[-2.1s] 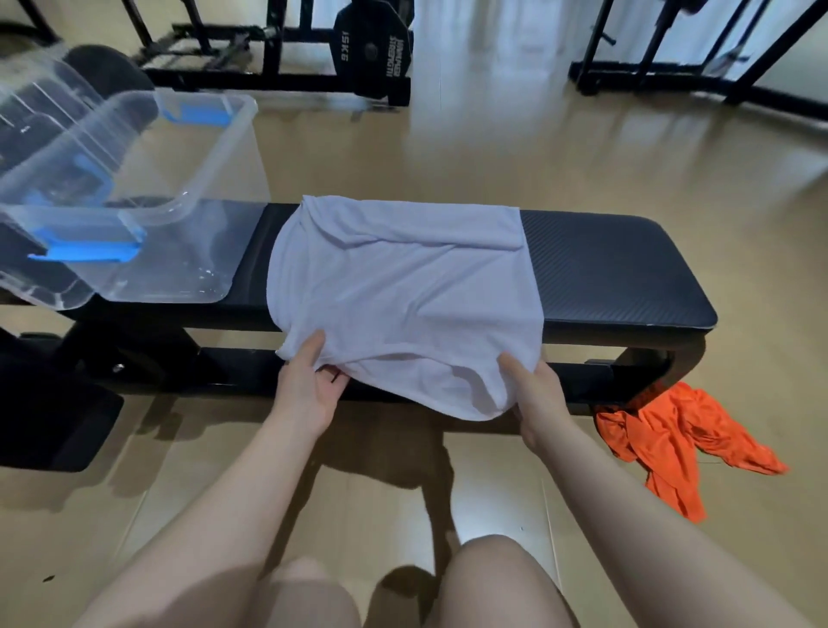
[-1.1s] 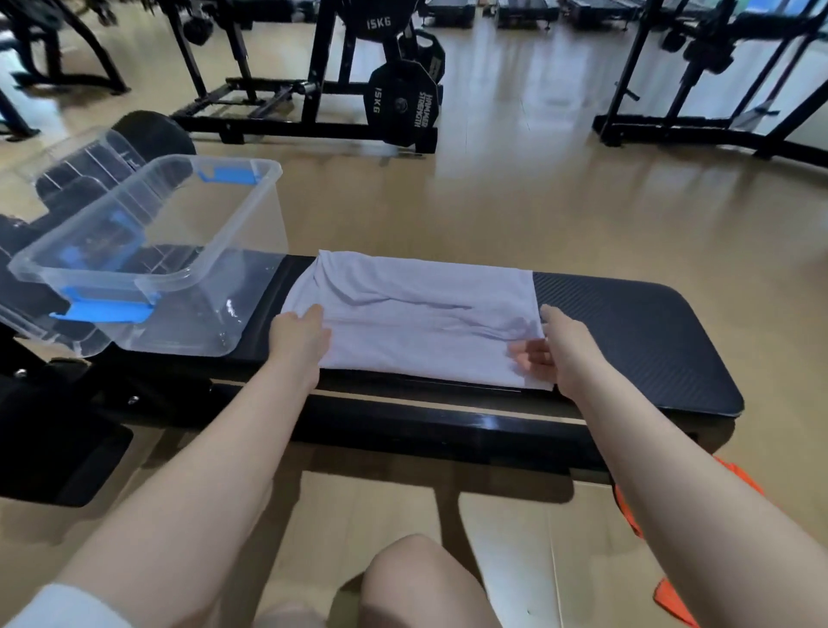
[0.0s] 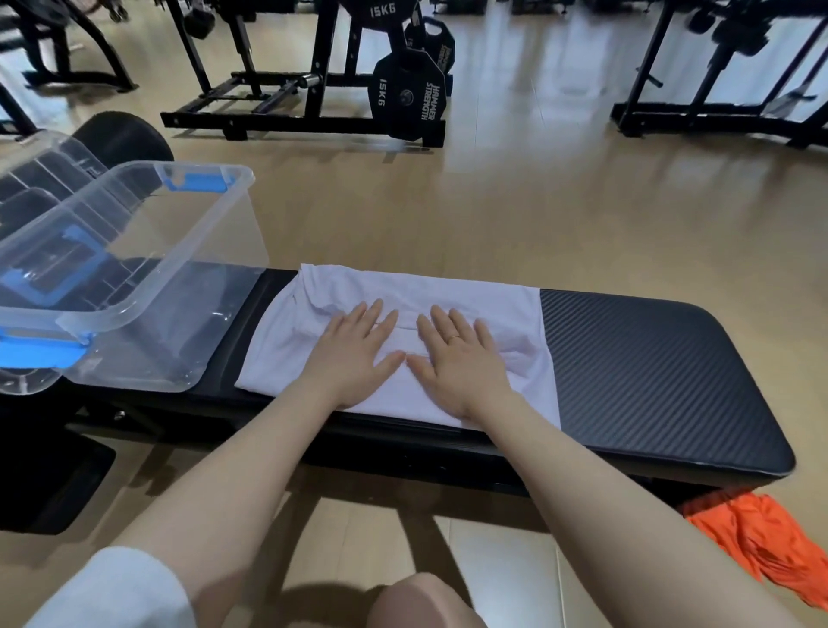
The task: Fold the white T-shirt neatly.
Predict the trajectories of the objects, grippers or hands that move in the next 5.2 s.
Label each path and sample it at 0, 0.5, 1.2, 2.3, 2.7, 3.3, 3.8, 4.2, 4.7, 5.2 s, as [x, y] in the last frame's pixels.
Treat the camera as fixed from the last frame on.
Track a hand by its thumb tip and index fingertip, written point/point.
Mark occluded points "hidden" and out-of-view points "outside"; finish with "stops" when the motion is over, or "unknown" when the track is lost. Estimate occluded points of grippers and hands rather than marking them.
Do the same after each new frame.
white T-shirt: [406, 343] [416, 349] [418, 346] [437, 349] [440, 348] [433, 370] [441, 365] [435, 362] [428, 340] [402, 348]
left hand: [399, 348]/[390, 305] [349, 333]/[333, 299] [298, 349]/[256, 331] [392, 310]/[402, 292] [404, 328]/[394, 286] [397, 414]/[390, 311] [391, 412]/[412, 323] [474, 505]/[503, 428] [471, 358]/[488, 349] [356, 349]/[378, 354]
right hand: [414, 351]/[425, 312] [526, 342]/[536, 315] [337, 327]/[346, 291] [435, 287]/[441, 283] [442, 300]/[439, 273] [393, 305]/[394, 276] [491, 301]/[489, 305] [522, 317]/[531, 307] [518, 271]/[532, 279] [410, 252]/[413, 249]

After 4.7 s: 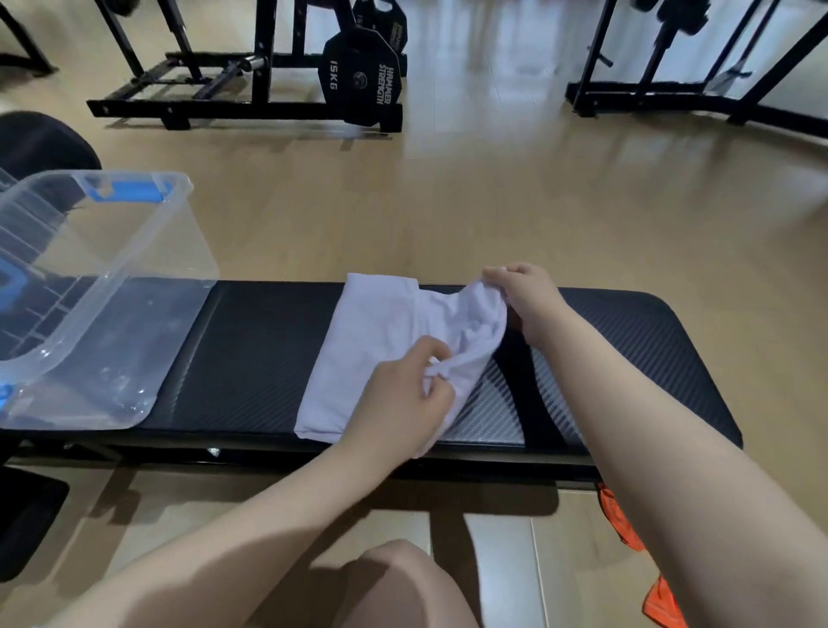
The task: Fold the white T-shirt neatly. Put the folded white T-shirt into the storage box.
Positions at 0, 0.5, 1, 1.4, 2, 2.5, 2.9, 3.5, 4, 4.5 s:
white T-shirt: [393, 352] [358, 361] [363, 359] [367, 362] [375, 358] [310, 348] outside [15, 295] [63, 298] outside
left hand: [436, 372]/[454, 361] [317, 371]/[341, 374] [342, 378]/[326, 385] [336, 385]/[310, 370] [331, 390]/[307, 383] [290, 361]/[297, 326] outside outside outside outside
right hand: [480, 273]/[495, 281] [370, 259]/[372, 256] [346, 359]/[341, 324] [350, 327]/[347, 297] [409, 341]/[416, 316] [346, 297]/[335, 295] [50, 152]/[101, 103] [98, 268]/[108, 250] [79, 362]/[105, 329] [18, 247]/[24, 262]

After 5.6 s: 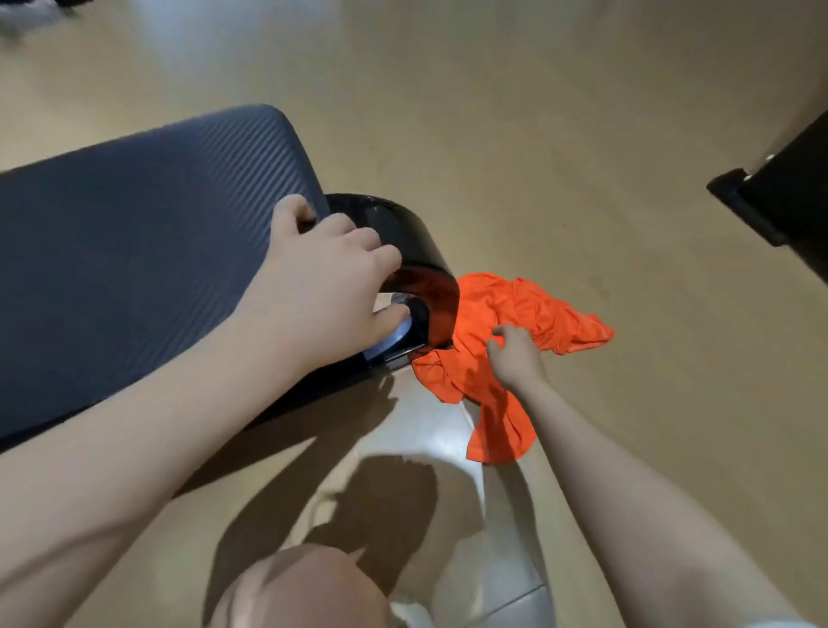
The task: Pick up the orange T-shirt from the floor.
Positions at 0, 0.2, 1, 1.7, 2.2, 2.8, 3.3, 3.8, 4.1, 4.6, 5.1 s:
orange T-shirt: [498, 330] [495, 328] [488, 339] [379, 437] [246, 390] [217, 373] [216, 417] [314, 395] [377, 370] [469, 409] [498, 475]
left hand: [410, 291]/[377, 265] [396, 285]/[377, 275] [426, 290]/[422, 267] unknown
right hand: [493, 341]/[496, 332] [461, 351]/[477, 328] [504, 288]/[494, 276] unknown

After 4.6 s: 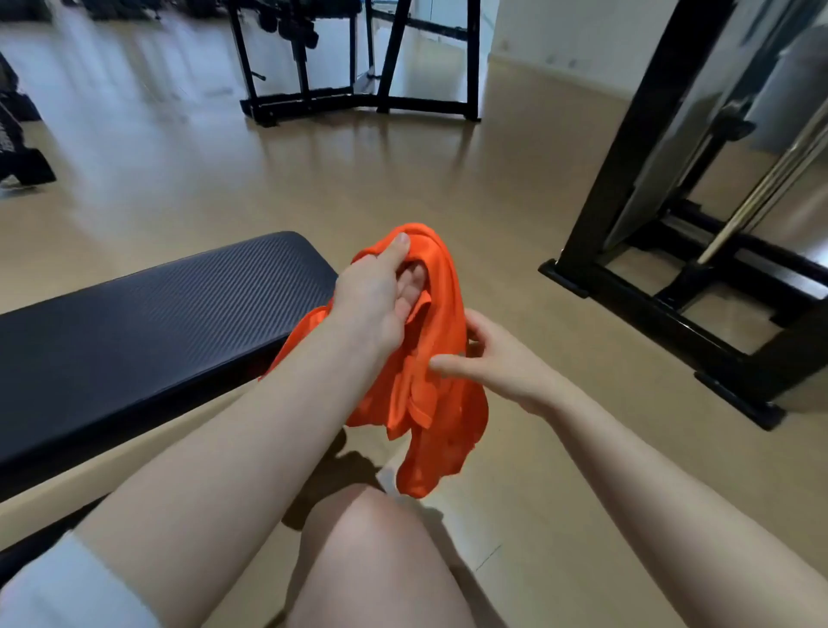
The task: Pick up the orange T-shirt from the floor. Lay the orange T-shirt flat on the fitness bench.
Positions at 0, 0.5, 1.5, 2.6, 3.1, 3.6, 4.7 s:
orange T-shirt: [420, 356] [447, 396] [426, 384] [395, 386] [396, 350] [61, 347] [150, 380]
left hand: [410, 237]/[404, 240] [477, 316]/[468, 303] [458, 252]/[449, 266] [317, 209]/[334, 218] [306, 230]/[316, 216] outside [171, 279]/[182, 265]
right hand: [428, 358]/[427, 327] [469, 279]/[462, 284] [434, 252]/[443, 248] [478, 329]/[468, 320] [413, 159]/[396, 160] outside [287, 273]/[285, 268]

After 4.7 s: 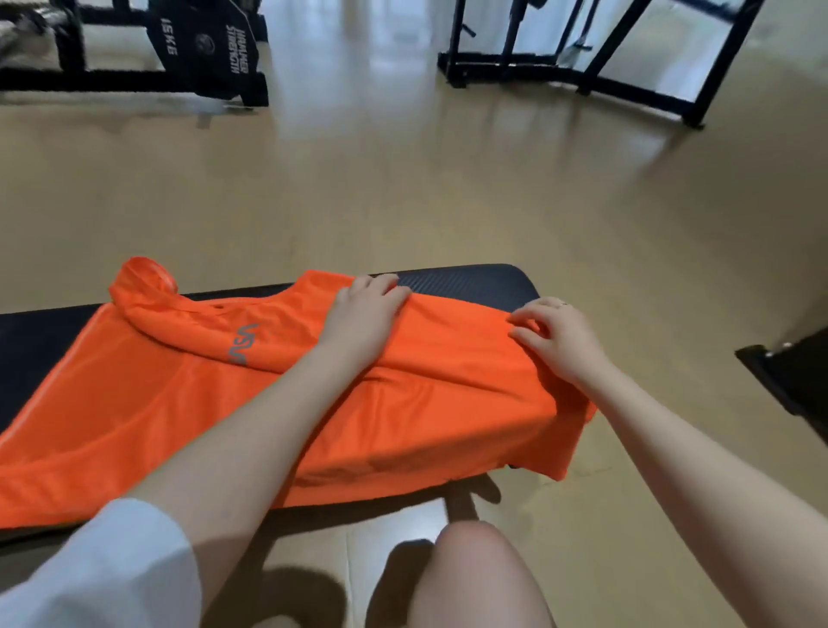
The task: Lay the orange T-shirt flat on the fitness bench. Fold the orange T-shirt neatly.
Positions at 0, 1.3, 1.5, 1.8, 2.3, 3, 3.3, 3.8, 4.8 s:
orange T-shirt: [349, 401] [357, 390] [348, 370] [361, 366] [354, 371] [370, 387] [358, 391] [307, 417] [317, 429]
left hand: [397, 302]/[406, 284] [399, 293]/[379, 267] [462, 300]/[434, 268] [462, 303]/[439, 264] [458, 284]/[438, 269] [50, 509]/[59, 469] [25, 479]/outside [8, 541]/outside [241, 507]/[246, 493]
right hand: [511, 331]/[508, 321] [527, 284]/[524, 299] [541, 293]/[538, 313] [536, 284]/[538, 287] [549, 311]/[539, 308] [290, 520]/[295, 492] [296, 534]/[286, 484] [298, 533]/[300, 524] [552, 466]/[547, 466]

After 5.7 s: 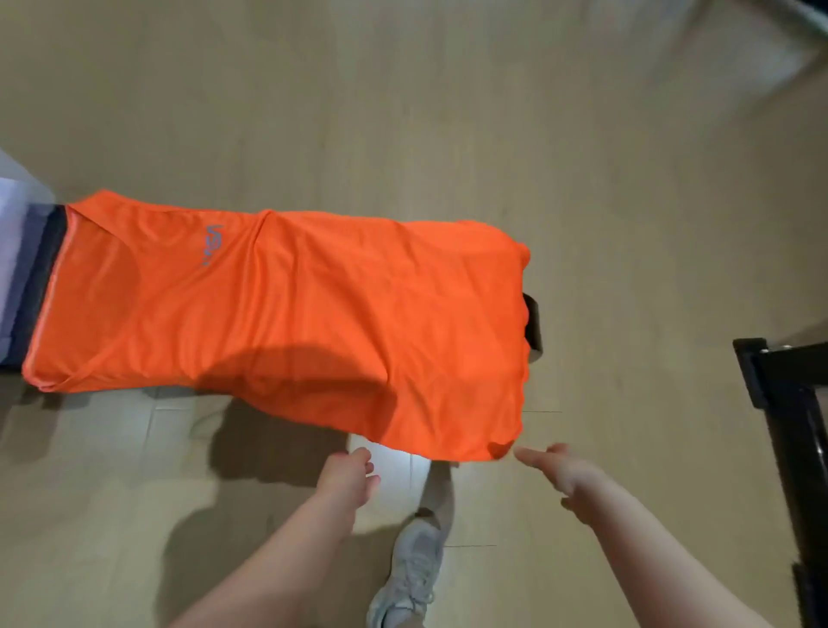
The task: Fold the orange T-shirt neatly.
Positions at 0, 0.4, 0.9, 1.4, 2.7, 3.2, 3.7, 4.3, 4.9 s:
orange T-shirt: [304, 321] [287, 301] [274, 298] [302, 313] [297, 290] [296, 299] [302, 266] [196, 280] [209, 298]
left hand: [366, 457]/[369, 461] [396, 374]/[397, 372] [421, 304]/[409, 273] [514, 316]/[472, 287] [475, 249]/[476, 238] [498, 242]/[488, 245] [437, 236]/[444, 208] [169, 200]/[157, 196] [23, 137]/[48, 143]
right hand: [513, 445]/[538, 446] [524, 309]/[521, 318] [498, 227]/[495, 234] [496, 229]/[482, 226] [511, 227]/[482, 212] [486, 217]/[478, 212] [457, 171]/[446, 167] [133, 209]/[139, 198] [159, 203]/[170, 203]

